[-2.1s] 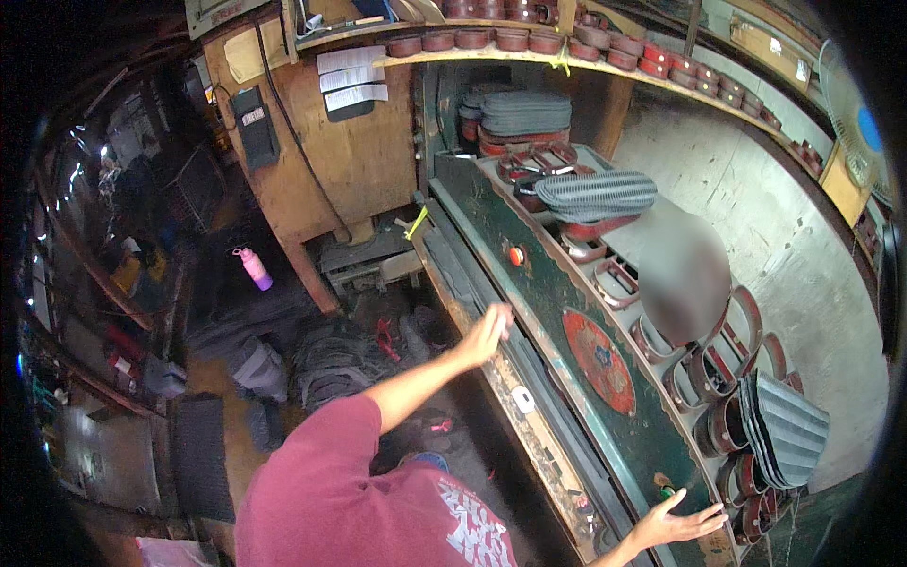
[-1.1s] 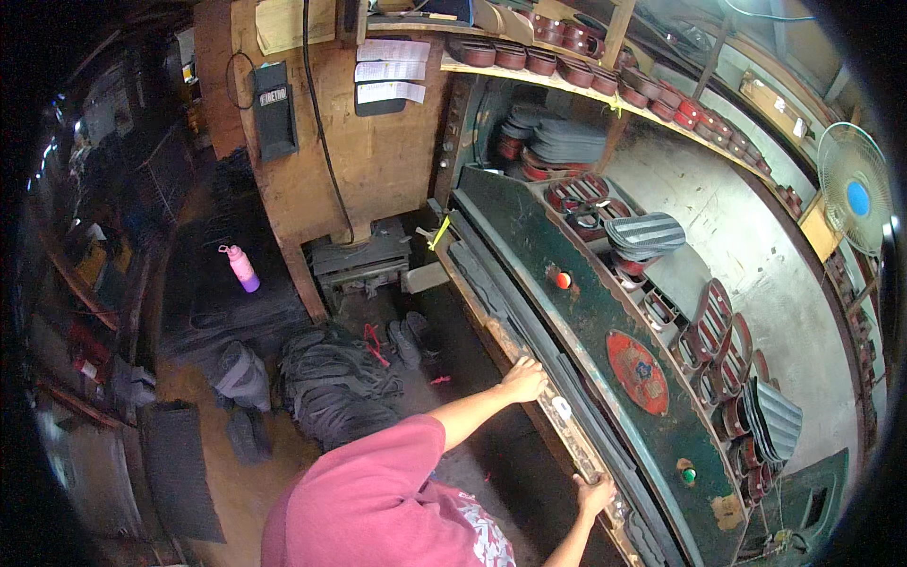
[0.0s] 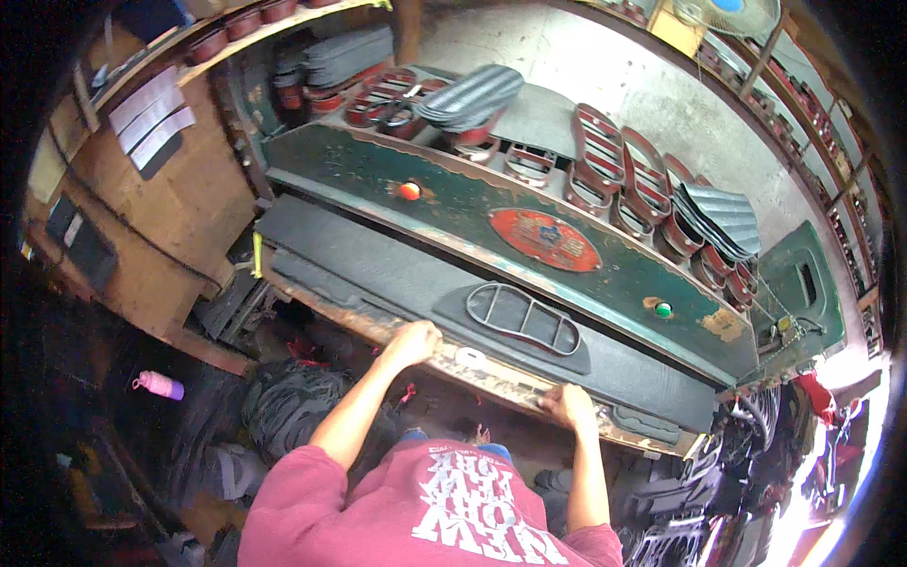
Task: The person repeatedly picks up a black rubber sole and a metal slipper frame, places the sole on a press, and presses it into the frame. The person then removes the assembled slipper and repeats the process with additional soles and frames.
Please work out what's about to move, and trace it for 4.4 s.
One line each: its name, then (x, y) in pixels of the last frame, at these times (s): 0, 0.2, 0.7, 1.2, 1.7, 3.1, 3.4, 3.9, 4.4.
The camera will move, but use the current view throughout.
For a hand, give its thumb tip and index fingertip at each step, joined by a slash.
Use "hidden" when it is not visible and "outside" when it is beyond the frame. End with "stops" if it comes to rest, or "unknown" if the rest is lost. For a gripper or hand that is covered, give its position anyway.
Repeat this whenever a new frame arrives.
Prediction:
sole-shaped metal cutting frame: (522, 318) (522, 318) (501, 338) (583, 386) (563, 384) (596, 434) (602, 431) (651, 431) (634, 405)
grey sliding press bed with wooden edge: (475, 323) (502, 334) stops
dark rubber offcut: (503, 315) (503, 315) (503, 315) (453, 367) (251, 397) hidden hidden hidden hidden
striped cut rubber sole: hidden hidden (506, 343) (548, 353) (585, 361) (592, 409) (566, 396) (451, 68) (466, 75)
left hand: (436, 329)/(433, 329) (433, 311)/(422, 316) (440, 328)/(421, 327) (461, 360)/(438, 341) (292, 413)/(283, 403) (557, 425)/(570, 404) (544, 391)/(551, 375) (408, 70)/(412, 77) (633, 172)/(648, 138)
right hand: (536, 400)/(549, 388) (503, 361)/(508, 353) (506, 369)/(511, 368) (603, 369)/(604, 379) (576, 381)/(579, 372) (592, 439)/(591, 434) (588, 451)/(592, 455) (652, 434)/(642, 430) (589, 407)/(597, 400)

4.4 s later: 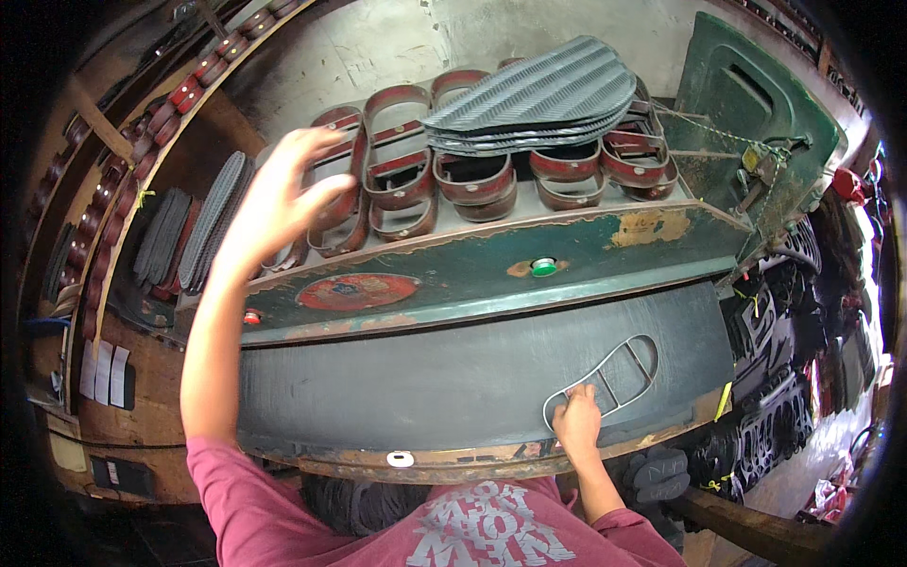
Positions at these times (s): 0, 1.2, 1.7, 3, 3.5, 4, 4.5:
bunch of dark textured rubber sheets: (536, 91) (550, 79) (309, 167) (416, 400) (426, 398) (402, 399) (392, 396)
left hand: (336, 184)/(330, 138) (462, 102)/(452, 93) (175, 209)/(158, 201) (356, 420)/(346, 394) (399, 403)/(398, 374) (318, 410)/(312, 399) (331, 420)/(318, 410)
right hand: (565, 406)/(571, 393) (560, 403)/(568, 390) (567, 397)/(574, 387) (474, 444)/(490, 427) (492, 417)/(491, 408) (482, 394)/(478, 406) (423, 379)/(440, 389)

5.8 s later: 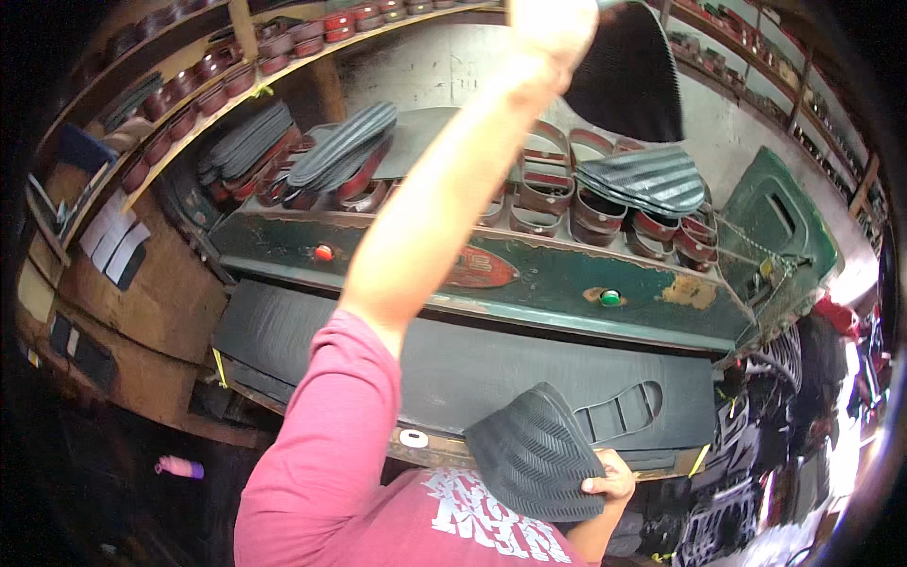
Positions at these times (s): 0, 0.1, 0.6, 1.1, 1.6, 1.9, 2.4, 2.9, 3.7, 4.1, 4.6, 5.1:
sole-shaped metal cutting frame: (618, 414) (618, 414) (618, 414) (618, 414) (618, 414) (618, 414) (618, 414) (618, 414) (618, 414) (618, 414) (630, 413) (464, 387)
bunch of dark textured rubber sheets: (534, 454) (537, 452) (529, 442) (528, 445) (536, 422) (528, 390) (497, 400) (463, 409) (463, 403) (465, 401) (462, 394) (461, 388)
single dark rounded rubber sheet: (626, 74) (633, 78) (612, 172) (658, 95) (619, 189) (619, 197) (620, 212) stops
left hand: outside (606, 3)/(612, 6) (561, 134)/(566, 122) (642, 1)/outside (597, 250)/(592, 221) (471, 355)/(499, 362) (437, 394)/(437, 368) (406, 408)/(393, 384) (386, 423)/(386, 394) (385, 417)/(386, 392) (384, 403)/(386, 378) (400, 380)/(406, 369)
right hand: (582, 491)/(563, 474) (585, 488)/(567, 471) (571, 475)/(552, 457) (572, 472)/(554, 459) (560, 431)/(545, 416) (546, 397)/(551, 374) (559, 405)/(568, 381) (523, 424)/(533, 408) (528, 449)/(536, 421) (528, 444)/(536, 420) (600, 415)/(613, 417) (504, 432)/(502, 426)

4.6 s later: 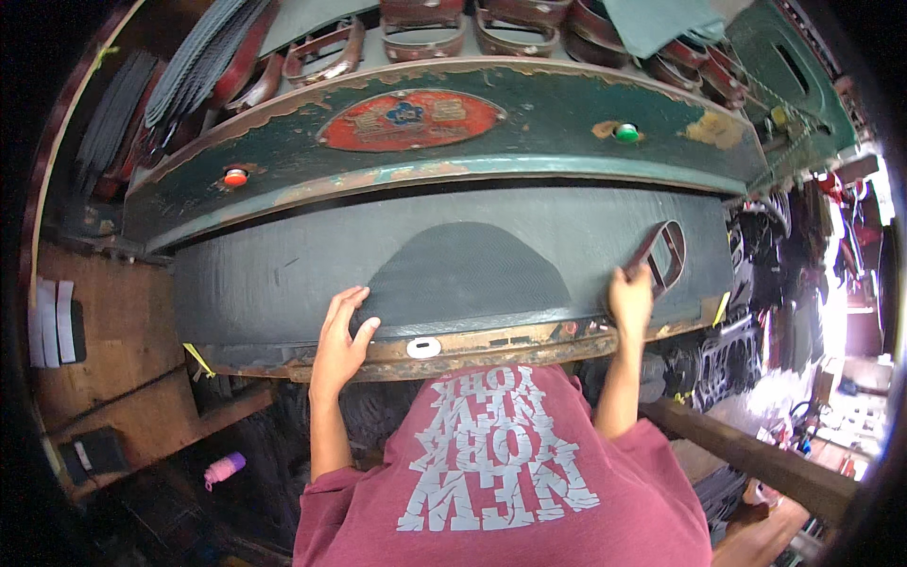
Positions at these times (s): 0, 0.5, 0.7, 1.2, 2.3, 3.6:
sole-shaped metal cutting frame: (655, 262) (464, 272) (454, 272) (459, 283) (472, 270) hidden
left hand: (374, 322)/(365, 290) (382, 288)/(384, 268) (383, 293)/(379, 275) (386, 323)/(377, 280) (202, 221)/(175, 227) (150, 185)/(133, 154)
right hand: (621, 266)/(635, 266) (526, 312)/(522, 306) (511, 307)/(504, 302) (529, 312)/(540, 261) (654, 197)/(711, 184) (641, 200)/(691, 183)

